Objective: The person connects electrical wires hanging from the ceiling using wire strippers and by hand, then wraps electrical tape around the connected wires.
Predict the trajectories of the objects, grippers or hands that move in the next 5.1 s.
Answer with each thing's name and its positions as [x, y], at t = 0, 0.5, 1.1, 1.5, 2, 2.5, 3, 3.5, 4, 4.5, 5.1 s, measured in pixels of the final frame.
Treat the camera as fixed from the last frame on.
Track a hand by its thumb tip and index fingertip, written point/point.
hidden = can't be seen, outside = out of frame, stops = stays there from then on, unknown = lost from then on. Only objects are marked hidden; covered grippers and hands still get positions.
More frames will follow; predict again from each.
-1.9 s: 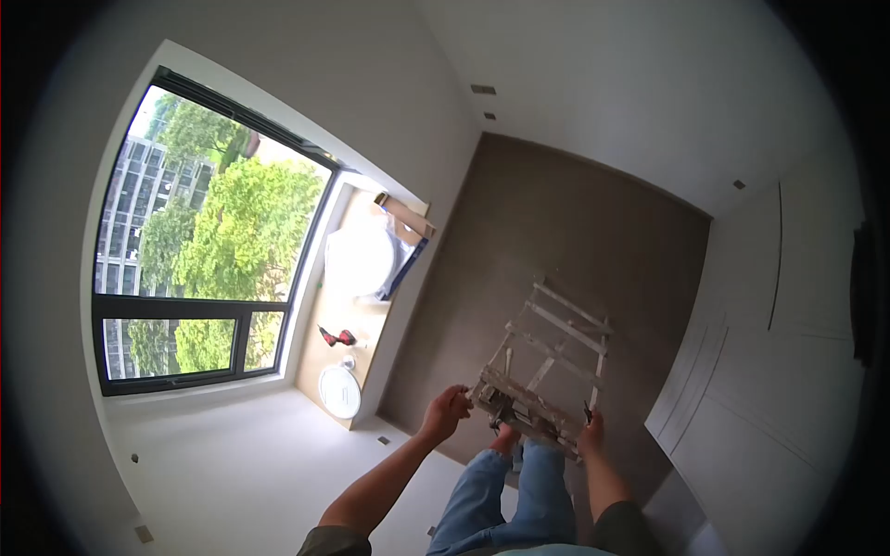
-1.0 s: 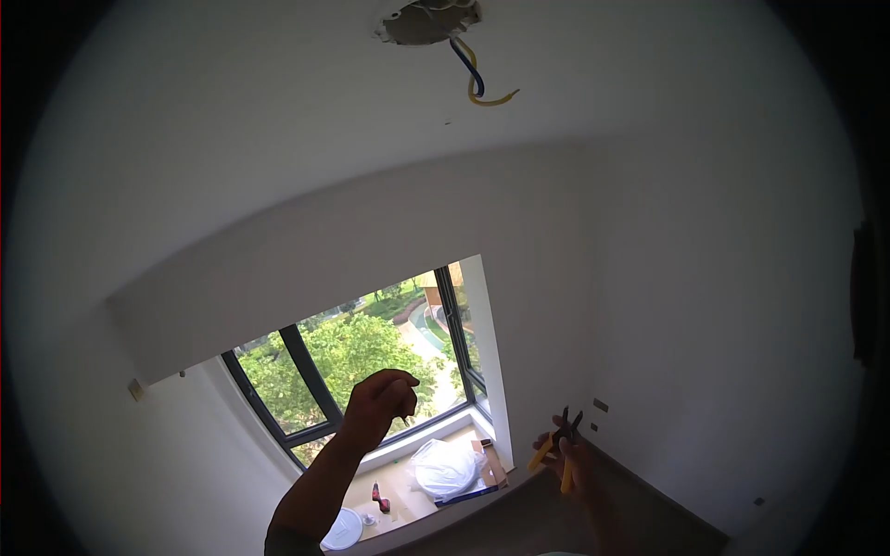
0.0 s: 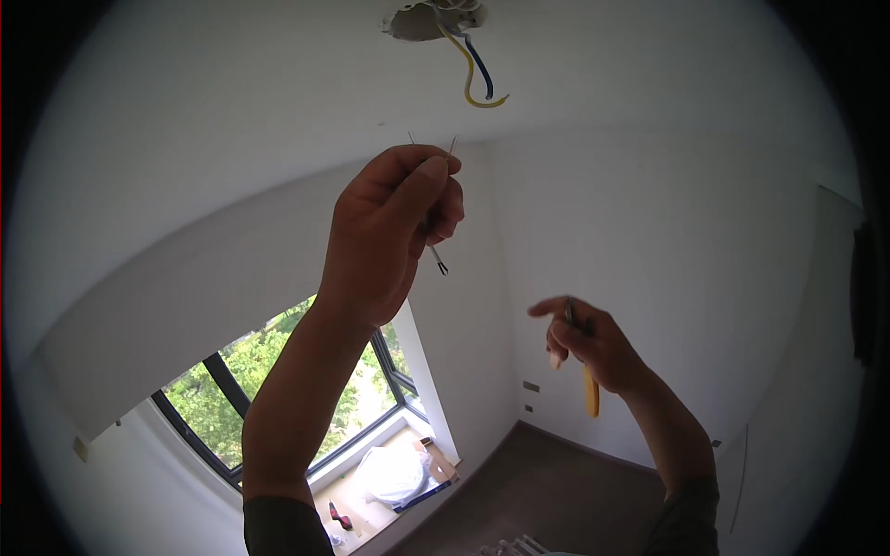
yellow-handled wire strippers: [581, 347] [608, 461] [614, 511] [604, 350] [552, 175] [546, 173] [565, 224] [556, 228] [551, 228] [539, 222] [554, 187]
short white two-core lead wire: [432, 250] [423, 279] [450, 239] [469, 233] [474, 225] [479, 200] [463, 248] [472, 225] [458, 214] stops
yellow electrical wire: [469, 81] [469, 81] [469, 81] [469, 81] [467, 85] [474, 89] [459, 97] [459, 97] [462, 98] [460, 95] [454, 96]
left hand: [432, 164]/[452, 165] [415, 211]/[433, 213] [443, 171]/[467, 163] [470, 165]/[482, 157] [462, 144]/[475, 142] [471, 110]/[486, 112] [457, 163]/[480, 171] [473, 148]/[484, 153] [471, 143]/[481, 148] [470, 137]/[478, 135] [471, 133]/[474, 137]
right hand: [555, 324]/[536, 327] [603, 530]/[593, 536] [617, 491]/[604, 494] [608, 308]/[594, 320] [512, 94]/[495, 92] [489, 149]/[502, 150] [549, 135]/[520, 129] [543, 122]/[498, 130] [528, 127]/[492, 139] [504, 122]/[494, 148] [500, 146]/[514, 136]

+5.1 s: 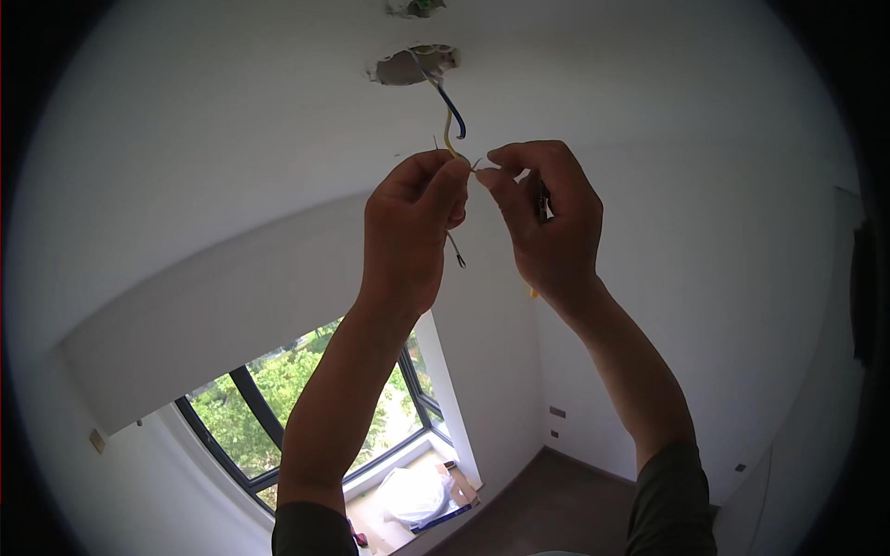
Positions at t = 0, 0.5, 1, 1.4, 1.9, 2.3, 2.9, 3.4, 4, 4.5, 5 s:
yellow-handled wire strippers: [540, 208] [524, 251] [535, 255] [517, 216] [524, 247] [527, 210] [522, 218] [516, 242] [517, 214] [518, 261] [563, 333]
short white two-core lead wire: [451, 238] [436, 239] [436, 233] [435, 237] [431, 237] [435, 238] [425, 236] [437, 227] [437, 232] [425, 222] [441, 232]
left hand: [459, 163]/[464, 166] [453, 159]/[455, 160] [460, 156]/[469, 151] [459, 159]/[465, 155] [449, 159]/[457, 155] [452, 161]/[461, 154] [445, 160]/[451, 154] [441, 163]/[452, 152] [438, 161]/[444, 156] [440, 161]/[447, 147] [447, 161]/[460, 157]
right hand: [485, 173]/[499, 162] [477, 164]/[472, 172] [475, 188]/[479, 187] [474, 185]/[485, 174] [469, 165]/[468, 186] [477, 174]/[479, 169] [460, 192]/[465, 181] [460, 158]/[465, 183] [465, 179]/[472, 166] [468, 167]/[467, 176] [540, 253]/[517, 268]

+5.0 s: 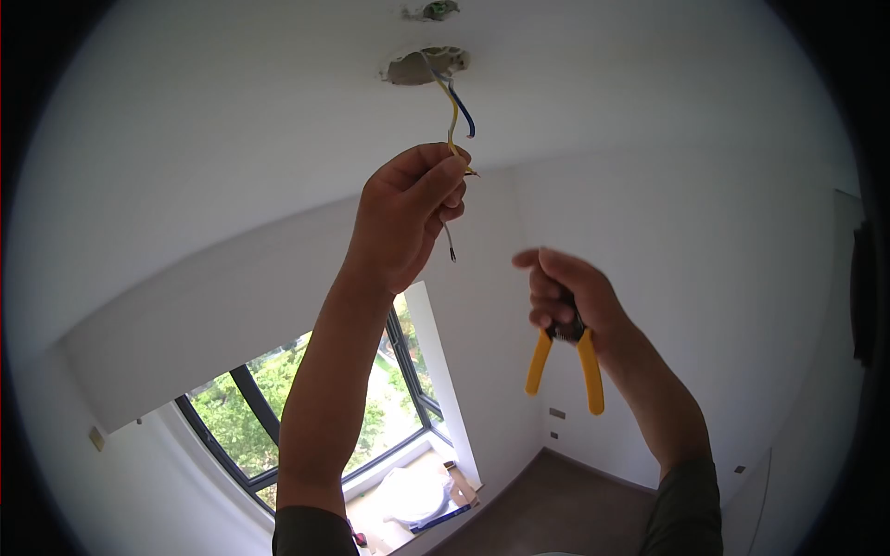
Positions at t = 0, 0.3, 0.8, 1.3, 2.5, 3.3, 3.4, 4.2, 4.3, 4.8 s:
yellow-handled wire strippers: [566, 331] [575, 539] [582, 555] [551, 358] [510, 250] [521, 236] [524, 229] [545, 235] [538, 231] [529, 229]
left hand: [454, 161]/[468, 157] [452, 157]/[466, 155] [455, 156]/[465, 154] [460, 160]/[470, 152] [472, 161]/[479, 152] stops
right hand: [544, 253]/[521, 267] [559, 515]/[552, 525] [580, 539]/[567, 547] [537, 383]/[533, 337] [497, 256]/[468, 242] [509, 257]/[503, 218] [528, 244]/[520, 203] [552, 239]/[504, 239] [552, 231]/[491, 241] [541, 229]/[482, 241]

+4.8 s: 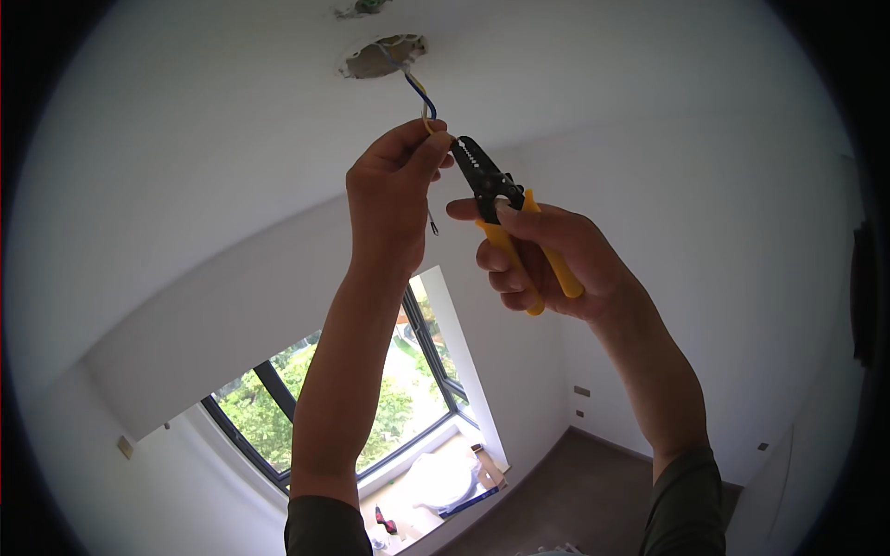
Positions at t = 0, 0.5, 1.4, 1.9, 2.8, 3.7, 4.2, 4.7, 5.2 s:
yellow-handled wire strippers: [501, 199] [514, 202] [491, 203] [484, 201] [481, 202] [486, 199] [488, 204] [511, 213] [565, 219]
short white two-core lead wire: [430, 215] [434, 217] [448, 223] [448, 225] [439, 219] [447, 223] [446, 225] [442, 218] [459, 215]
left hand: [441, 136]/[443, 129] [436, 133]/[444, 127] [444, 133]/[445, 128] [439, 132]/[439, 128] [434, 132]/[434, 126] [442, 130]/[441, 127] [445, 130]/[443, 126] [431, 141]/[433, 137] [439, 168]/[438, 162]
right hand: [510, 196]/[455, 216] [521, 200]/[469, 208] [504, 195]/[447, 216] [491, 197]/[439, 215] [462, 215]/[446, 217] [472, 203]/[455, 220] [470, 220]/[458, 219] [502, 221]/[474, 206] [565, 220]/[534, 201]

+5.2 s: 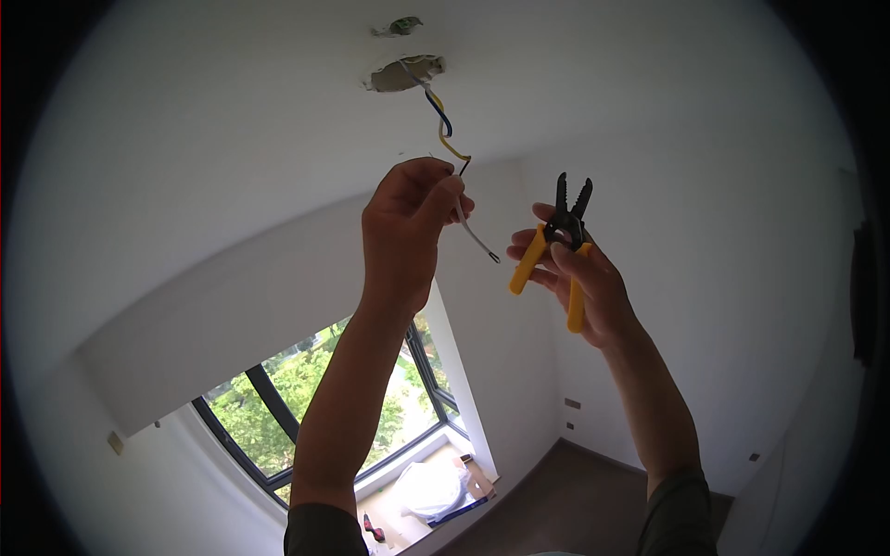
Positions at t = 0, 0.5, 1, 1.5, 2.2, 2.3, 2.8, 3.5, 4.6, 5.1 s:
yellow-handled wire strippers: [563, 232] [589, 224] [549, 203] [540, 197] [525, 200] [524, 199] [525, 200] [558, 205] outside outside
short white two-core lead wire: [466, 225] [465, 219] [491, 211] [513, 213] [491, 212] [492, 217] [486, 200] [504, 188] hidden hidden
left hand: [449, 180]/[448, 174] [468, 182]/[467, 175] [470, 183]/[473, 173] [461, 157]/[475, 153] [454, 158]/[467, 162] [458, 161]/[467, 160] [457, 163]/[466, 164] [461, 185]/[465, 163] outside outside
right hand: [563, 232]/[534, 214] [585, 188]/[564, 200] [490, 195]/[497, 176] [495, 180]/[496, 177] [481, 174]/[478, 173] [479, 175]/[478, 169] [481, 165]/[482, 170] [522, 161]/[515, 155] outside outside

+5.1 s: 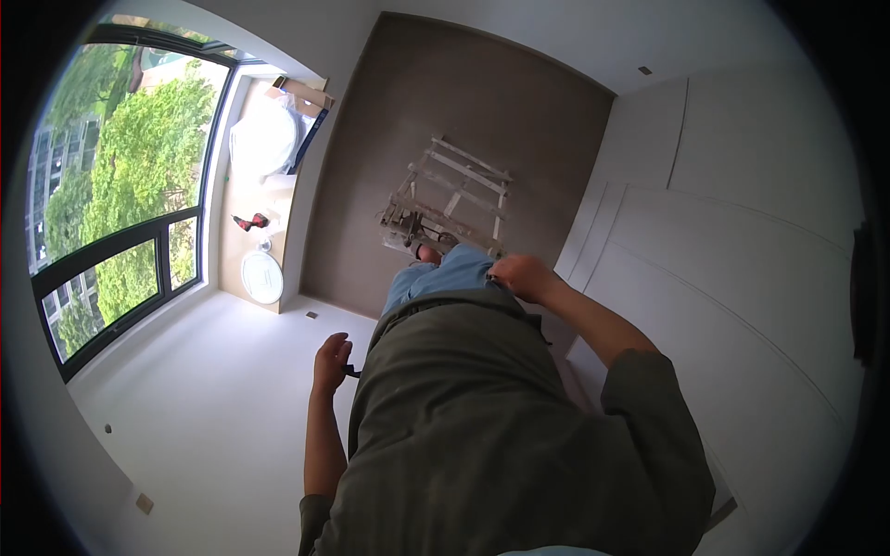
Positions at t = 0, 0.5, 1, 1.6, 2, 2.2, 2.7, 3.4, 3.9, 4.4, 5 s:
black electrical tape roll: hidden hidden hidden hidden hidden hidden [523, 223] [246, 285] [214, 306] [132, 350] hidden
left hand: [348, 345]/[345, 337] [336, 342]/[337, 337] [320, 296]/[324, 293] [316, 307]/[319, 303] [316, 304]/[319, 299] [321, 296]/[324, 292] [337, 261]/[341, 250] [280, 294]/[246, 266] [250, 305]/[191, 287] [170, 407]/[90, 392] unknown
right hand: [498, 280]/[494, 273] [523, 359]/[514, 355] [516, 358]/[521, 352] [500, 342]/[512, 331] [510, 349]/[513, 341] [519, 352]/[527, 338] [546, 238]/[542, 219] [265, 274]/[241, 261] [241, 285]/[213, 288] [161, 278]/[164, 271] unknown

